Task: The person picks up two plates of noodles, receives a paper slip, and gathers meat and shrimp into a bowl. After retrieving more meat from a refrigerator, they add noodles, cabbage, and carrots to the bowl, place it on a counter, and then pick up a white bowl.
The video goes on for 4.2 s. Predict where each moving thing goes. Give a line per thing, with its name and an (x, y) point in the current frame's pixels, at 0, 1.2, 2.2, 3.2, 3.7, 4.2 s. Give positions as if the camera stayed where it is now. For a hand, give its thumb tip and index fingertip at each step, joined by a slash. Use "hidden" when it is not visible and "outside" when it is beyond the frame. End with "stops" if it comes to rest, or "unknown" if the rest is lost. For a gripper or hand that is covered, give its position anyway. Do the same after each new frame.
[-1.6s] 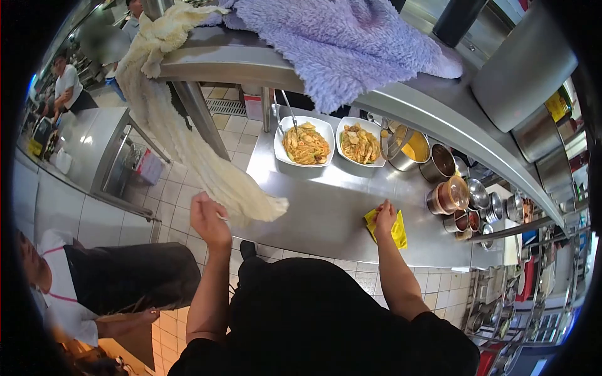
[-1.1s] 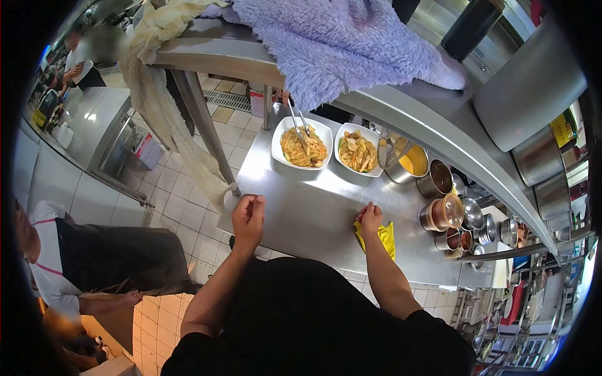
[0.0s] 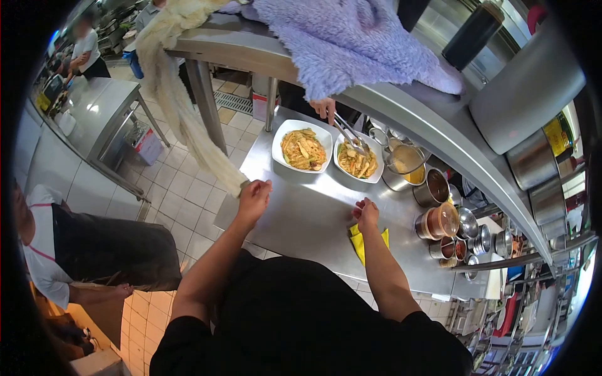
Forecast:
white plate of thin noodles: (302, 147) (294, 160) (202, 239) (101, 160) (97, 134) (95, 121)
white plate of noodles with chunky toppings: (357, 157) (359, 191) (224, 246) (133, 123) (122, 95) (118, 83)
left hand: (269, 182)/(269, 191) (288, 186)/(289, 185) (195, 262)/(203, 255) (104, 188)/(108, 185) (99, 156)/(102, 155) (99, 139)/(102, 139)
right hand: (367, 196)/(363, 200) (362, 220)/(358, 215) (269, 286)/(271, 268) (160, 141)/(161, 139) (141, 104)/(142, 104) (131, 85)/(131, 88)

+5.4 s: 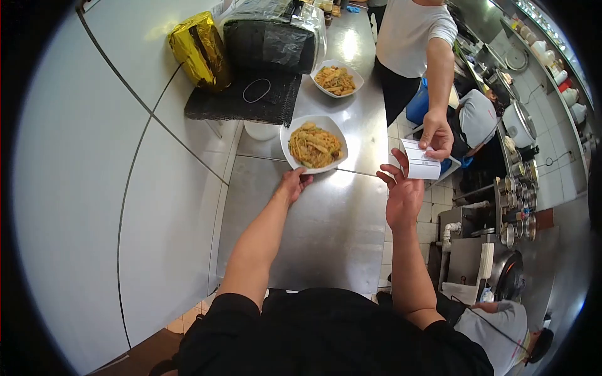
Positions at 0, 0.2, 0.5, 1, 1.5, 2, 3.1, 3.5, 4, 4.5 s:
white paper slip: (420, 160) (421, 163) (325, 241) (255, 309) (207, 367) outside outside outside hidden hidden
left hand: (306, 169)/(308, 169) (305, 172)/(310, 176) (268, 224)/(289, 228) (239, 316)/(243, 319) (207, 374)/(212, 373) outside unknown
right hand: (406, 177)/(410, 151) (418, 172)/(411, 159) (345, 234)/(334, 228) (262, 293)/(263, 293) (203, 362)/(199, 357) outside outside outside unknown

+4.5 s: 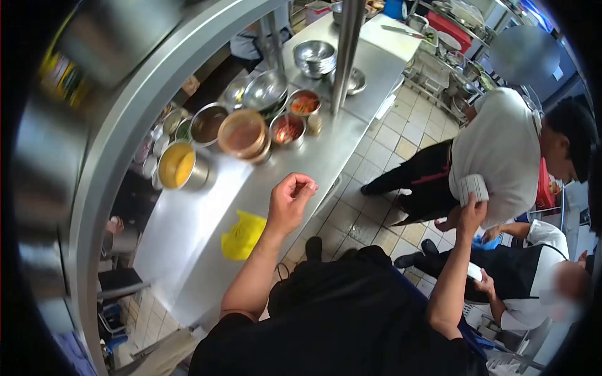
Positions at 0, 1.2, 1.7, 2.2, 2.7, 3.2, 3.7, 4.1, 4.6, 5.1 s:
white paper slip: (473, 190) (469, 91) (434, 21) (421, 19) (419, 24) stops
small steel mixing bowl: (314, 54) (314, 54) (313, 57) (371, 18) (394, 7) (433, 6) outside stops
handful of meat strips: hidden hidden outside outside outside outside outside outside (428, 9) (430, 8)
left hand: (312, 184)/(313, 185) (325, 60)/(318, 61) (312, 46)/(304, 48) (395, 19)/(393, 21) (411, 12)/(407, 10) (433, 15)/(429, 11) (431, 10)/(428, 7) (429, 11)/(425, 7) (431, 12)/(428, 8) (434, 13)/(432, 8)
right hand: (474, 193)/(476, 186) (473, 93)/(474, 90) (436, 24)/(436, 21) (422, 20)/(422, 18) (429, 4)/(429, 2) outside outside outside outside outside

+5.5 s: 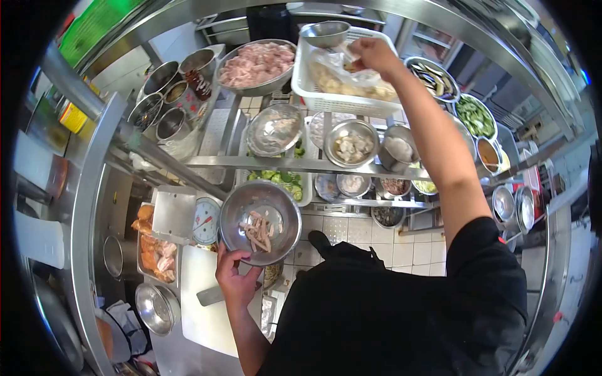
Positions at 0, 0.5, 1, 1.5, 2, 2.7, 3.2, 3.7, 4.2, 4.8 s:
small steel mixing bowl: (261, 223) (321, 227) (332, 200) (348, 231) (460, 282) (531, 265) (547, 249) (547, 192) (540, 140) (506, 92)
handful of meat strips: (257, 231) (316, 236) (324, 209) (337, 234) (450, 282) (525, 263) (543, 248) (543, 194) (536, 142) (505, 96)
handful of raw shrimp: hidden (344, 148) (336, 175) (352, 242) (458, 290) (529, 269) (546, 251) (548, 195) (541, 143) (508, 94)
left hand: (263, 265)/(248, 254) (309, 261)/(301, 250) (319, 233)/(311, 224) (329, 269)/(324, 257) (441, 300)/(447, 289) (524, 268)/(527, 261) (543, 249)/(545, 244) (545, 201)/(545, 195) (538, 148)/(538, 142) (512, 103)/(510, 99)
right hand: (348, 50)/(348, 54) (353, 145)/(345, 139) (343, 170)/(334, 165) (406, 219)/(402, 211) (490, 298)/(491, 293) (479, 310)/(478, 310) (479, 320)/(477, 320) (537, 226)/(536, 225) (520, 207)/(520, 210) (496, 100)/(495, 101)

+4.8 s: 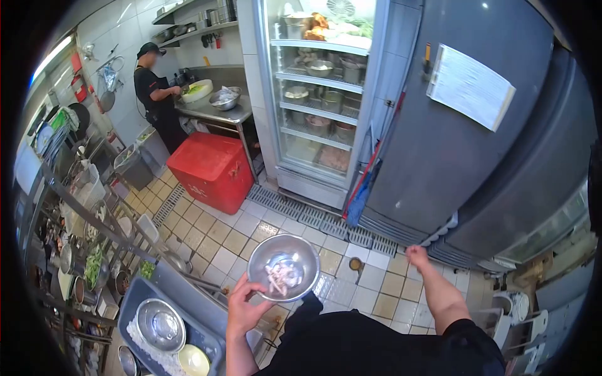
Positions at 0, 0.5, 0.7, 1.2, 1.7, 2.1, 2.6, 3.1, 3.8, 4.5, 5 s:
small steel mixing bowl: (283, 268) (247, 171) (235, 165) (207, 140) (182, 130) (181, 127) (184, 124) (179, 163) (234, 308) (343, 372) outside
handful of meat strips: (277, 277) (242, 179) (229, 172) (203, 144) (178, 134) (177, 131) (182, 127) (179, 168) (245, 310) (350, 366) outside
handful of raw shrimp: (292, 276) (251, 177) (239, 169) (211, 142) (185, 132) (183, 130) (188, 126) (183, 162) (235, 302) (338, 373) outside
glass refrigerator door: (320, 89) (320, 89) (320, 89) (325, 73) (281, 55) (314, 58) (314, 58) hidden hidden hidden hidden
steel bowl full of meat strips: (299, 19) (299, 19) (299, 19) (299, 19) (299, 19) (300, 16) (314, 9) (279, 46) (151, 148) outside outside
left hand: (275, 301)/(266, 290) (239, 197)/(233, 189) (228, 185)/(223, 178) (201, 155)/(196, 150) (174, 143)/(170, 137) (171, 140)/(169, 134) (177, 136)/(173, 133) (186, 175)/(178, 174) (263, 295)/(260, 306) (348, 346)/(356, 354) outside
right hand: (406, 253)/(405, 255) (343, 205)/(345, 203) (312, 163)/(313, 162) (260, 87)/(261, 85) (219, 80)/(226, 75) (284, 19)/(297, 15) (301, 9)/(317, 6) (280, 41)/(285, 38) (171, 134)/(165, 128) outside/(158, 373) outside

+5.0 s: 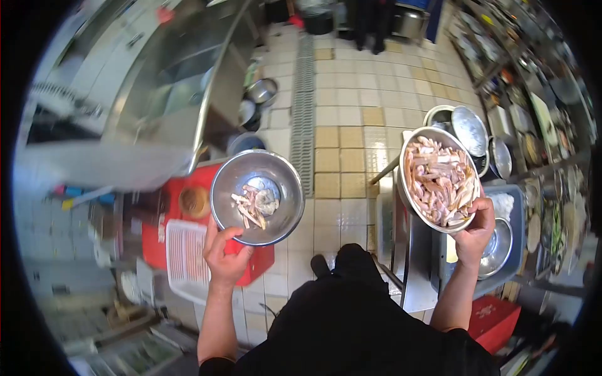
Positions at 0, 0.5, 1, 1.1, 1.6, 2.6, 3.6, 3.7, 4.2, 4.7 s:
small steel mixing bowl: (257, 197) (325, 89) (365, 24) (379, 20) (419, 33) (509, 90) (540, 118) (540, 119) (548, 136) (555, 143)
handful of meat strips: (248, 207) (318, 94) (359, 24) (374, 19) (415, 32) (507, 88) (539, 115) (539, 117) (546, 133) (554, 140)
handful of raw shrimp: (266, 202) (332, 96) (368, 29) (379, 26) (419, 39) (509, 94) (541, 122) (541, 123) (547, 138) (554, 144)
steel bowl full of meat strips: (439, 180) (447, 68) (447, 31) (464, 46) (519, 108) (582, 174) (573, 190) stops
handful of meat strips: hidden hidden hidden hidden hidden hidden (575, 190) (575, 190) (584, 188) (557, 145)
left hand: (257, 243)/(243, 233) (306, 114)/(302, 100) (344, 30)/(347, 22) (358, 22)/(361, 16) (405, 32)/(406, 27) (502, 84)/(504, 80) (537, 113)/(537, 109) (537, 114)/(537, 110) (542, 128)/(544, 126) (547, 133)/(551, 132)
right hand: (449, 222)/(472, 207) (448, 94)/(466, 90) (441, 40)/(457, 42) (455, 53)/(470, 58) (507, 106)/(516, 115) (577, 173)/(579, 180) (573, 186)/(575, 192) (574, 188)/(575, 191) (586, 187)/(585, 188) (566, 147)/(567, 149)

